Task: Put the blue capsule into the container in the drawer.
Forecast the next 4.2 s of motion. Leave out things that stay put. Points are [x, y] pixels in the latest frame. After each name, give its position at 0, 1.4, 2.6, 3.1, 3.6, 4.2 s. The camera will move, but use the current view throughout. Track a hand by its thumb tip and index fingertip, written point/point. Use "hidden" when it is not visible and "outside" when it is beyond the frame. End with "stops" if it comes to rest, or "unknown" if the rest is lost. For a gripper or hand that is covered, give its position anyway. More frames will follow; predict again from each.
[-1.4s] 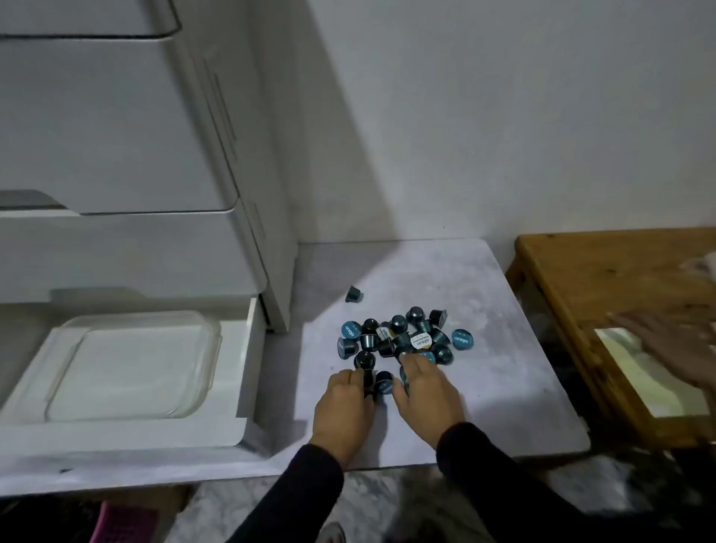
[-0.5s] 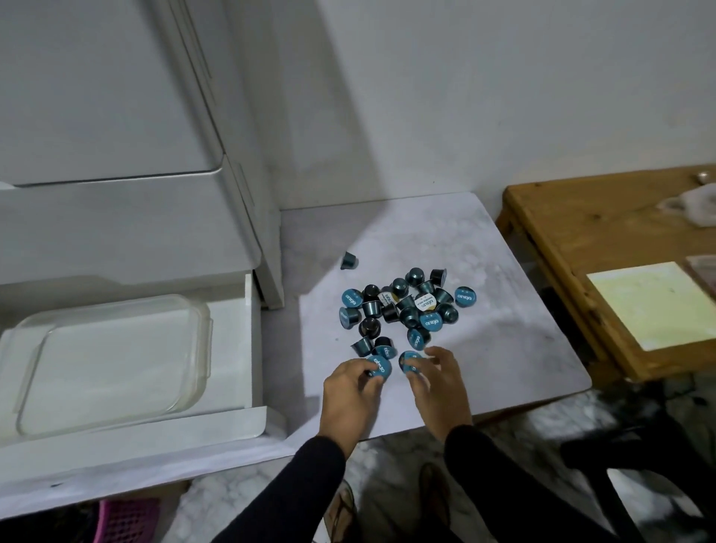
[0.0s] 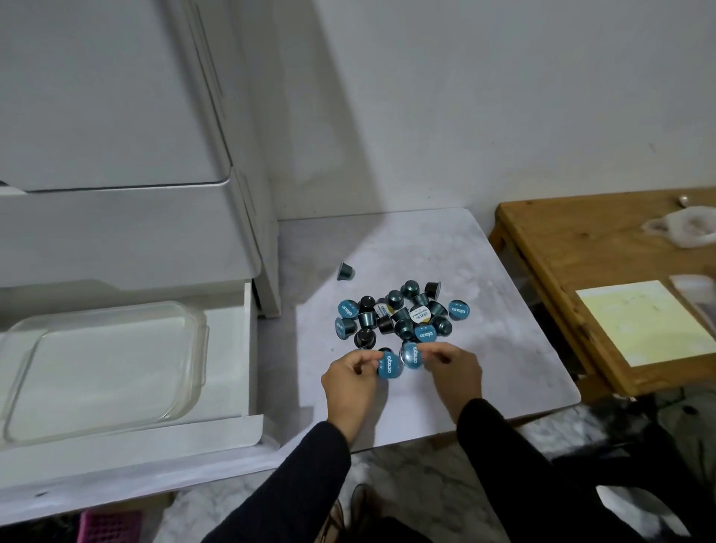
blue coffee capsule: [388, 365] outside hidden [6, 428] stops
blue coffee capsule: [412, 355] [38, 412] [44, 421] stops
left hand: [369, 360]/[384, 355] outside/[15, 403] outside [58, 335]/[45, 292] [256, 348]/[247, 307] [372, 414]/[366, 378]
right hand: [425, 355]/[415, 350] [51, 402]/[19, 403] outside/[14, 361] [118, 347]/[150, 339] [290, 340]/[308, 332] [371, 379]/[377, 356]

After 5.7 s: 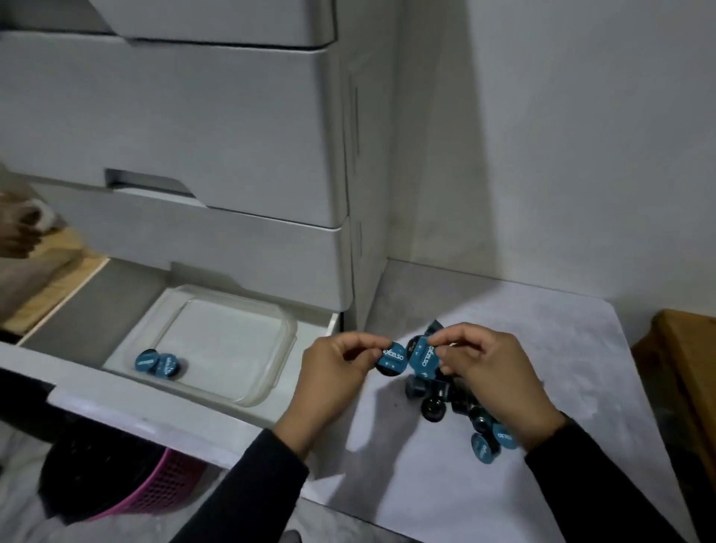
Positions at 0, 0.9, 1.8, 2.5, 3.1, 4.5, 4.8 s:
blue coffee capsule: [392, 358] [187, 367] stops
blue coffee capsule: [423, 356] [205, 369] [203, 377] stops
blue coffee capsule: [415, 387] [415, 387] [415, 387] [415, 387] hidden [426, 406] [423, 406]
blue coffee capsule: [484, 447] [484, 447] [484, 447] [484, 447] hidden [457, 451] [454, 453]
left hand: [377, 350]/[391, 346] [176, 349]/[185, 353] [176, 332]/[188, 320] [175, 329]/[176, 289] [416, 442]/[413, 397] [408, 418]/[424, 419] [425, 402]/[432, 391]
right hand: [438, 347]/[428, 343] [221, 360]/[197, 354] [198, 346]/[225, 341] [186, 335]/[223, 317] [435, 423]/[460, 393] [474, 445]/[470, 437] [459, 450]/[461, 435]

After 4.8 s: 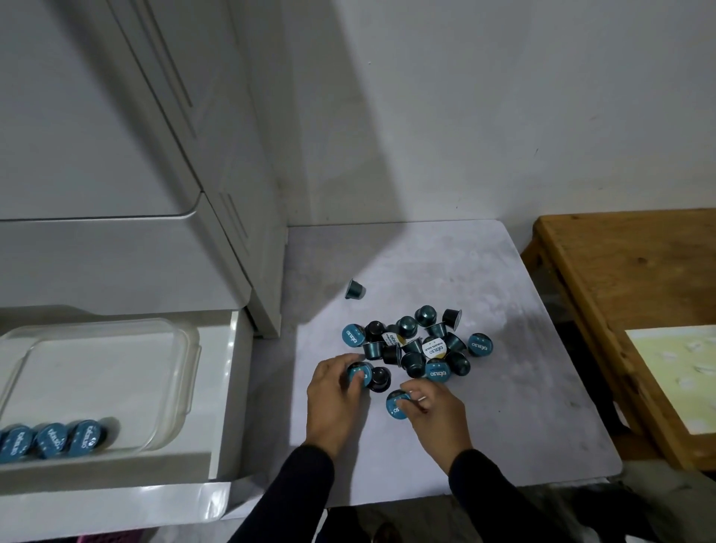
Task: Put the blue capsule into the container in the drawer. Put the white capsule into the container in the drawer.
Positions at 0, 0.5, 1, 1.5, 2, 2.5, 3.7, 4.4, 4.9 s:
blue coffee capsule: [359, 373] [367, 366] [109, 362] [107, 412] [110, 434] stops
blue coffee capsule: [398, 404] [403, 376] [157, 379] [138, 411] [142, 433] stops
left hand: [360, 370]/[364, 356] [351, 358]/[369, 353] [95, 350]/[103, 353] [87, 402]/[98, 400] [96, 418]/[87, 417] [90, 393]/[106, 372] [343, 391]/[333, 350] [354, 343]/[362, 326] [353, 351]/[357, 333]
right hand: [402, 402]/[401, 388] [414, 371]/[406, 366] [170, 362]/[139, 368] [133, 386]/[116, 399] [139, 396]/[109, 409] [92, 400]/[113, 377] [376, 386]/[379, 384] [373, 405]/[368, 390] [380, 379]/[369, 372]

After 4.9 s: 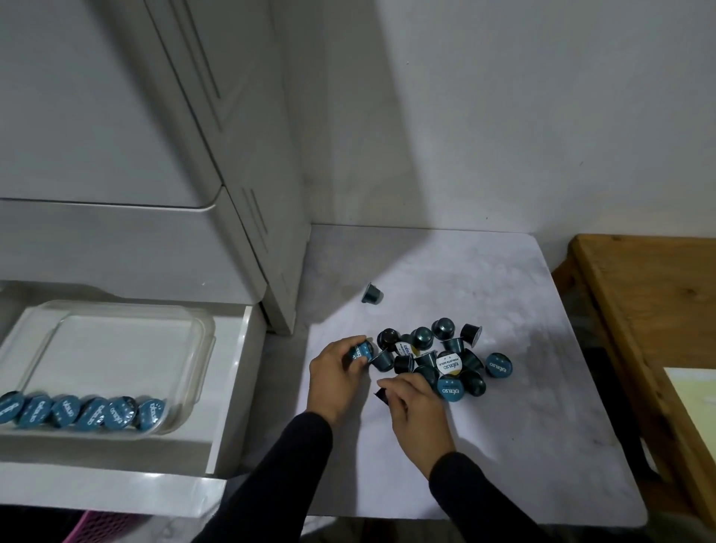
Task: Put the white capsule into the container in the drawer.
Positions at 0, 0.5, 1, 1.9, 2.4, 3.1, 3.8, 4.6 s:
blue coffee capsule: [361, 352] [358, 362] [282, 328] [28, 375] [22, 378] [14, 381] stops
blue coffee capsule: [384, 394] [389, 391] [329, 341] [72, 373] [58, 377] stops
left hand: [364, 357]/[370, 339] [347, 363]/[359, 354] [265, 320]/[281, 312] [18, 354]/[38, 359] [6, 361]/[28, 365] [5, 369]/[26, 364] outside [259, 362]/[270, 323]
right hand: [389, 390]/[378, 381] [392, 389]/[388, 371] [345, 341]/[332, 332] [78, 369]/[54, 366] [64, 378]/[48, 373] [55, 384]/[41, 376] outside/[16, 349] [329, 372]/[339, 370]

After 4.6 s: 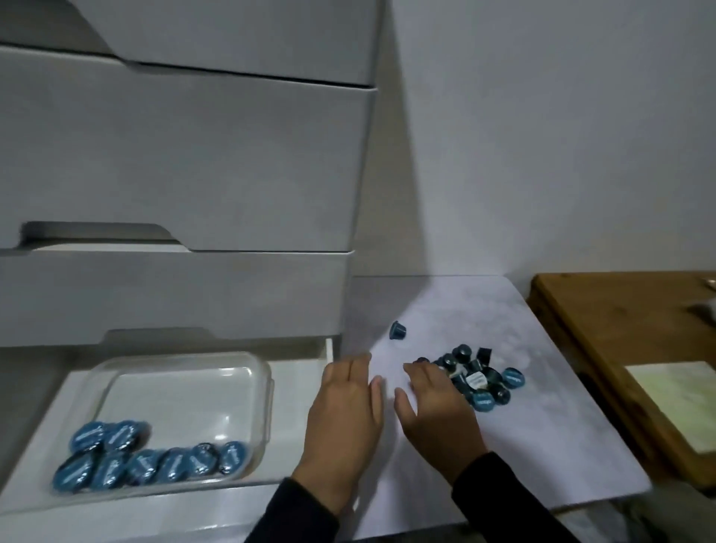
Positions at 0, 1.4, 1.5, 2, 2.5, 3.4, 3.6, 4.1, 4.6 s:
blue coffee capsule: hidden [436, 389] [439, 381] [371, 347] [162, 407] [149, 436] stops
blue coffee capsule: [482, 400] [480, 404] [482, 397] [412, 346] [197, 409] [179, 431] stops
left hand: [381, 369]/[376, 342] [425, 386]/[438, 377] [428, 378]/[443, 369] [356, 336]/[380, 334] [159, 392]/[174, 393] [140, 417]/[159, 419] [145, 410]/[163, 408] [131, 433]/[123, 402] [251, 392]/[248, 359]
right hand: [409, 385]/[413, 384] [491, 405]/[479, 399] [493, 393]/[480, 388] [421, 341]/[412, 333] [212, 393]/[190, 399] [191, 417]/[179, 413] [180, 412]/[181, 402] [156, 390]/[175, 370] [288, 376]/[297, 372]

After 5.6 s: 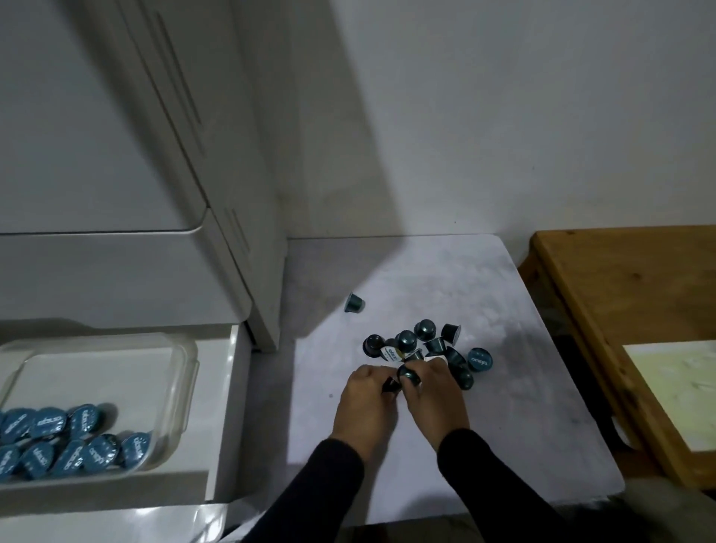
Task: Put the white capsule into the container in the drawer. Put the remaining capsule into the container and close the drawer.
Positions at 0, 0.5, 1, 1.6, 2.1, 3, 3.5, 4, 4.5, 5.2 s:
blue coffee capsule: [390, 385] [385, 381] [387, 384] [391, 397] [356, 367] [94, 407] [91, 424] [91, 424] [91, 424] hidden
blue coffee capsule: [408, 375] [412, 378] [415, 389] [420, 398] [387, 357] [131, 407] [123, 422] hidden hidden hidden
left hand: [387, 391]/[407, 381] [379, 395]/[384, 377] [378, 386]/[384, 379] [379, 396]/[388, 387] [340, 356]/[358, 350] [90, 389]/[110, 391] [96, 402]/[117, 394] [60, 394]/[66, 363] [128, 390]/[127, 348] [398, 358]/[402, 349]
right hand: [405, 377]/[407, 370] [412, 382]/[408, 359] [415, 395]/[416, 390] [426, 408]/[424, 413] [402, 360]/[398, 349] [148, 380]/[120, 399] [136, 395]/[111, 402] [62, 403]/[92, 380] [165, 399]/[187, 368] [456, 405]/[457, 390]

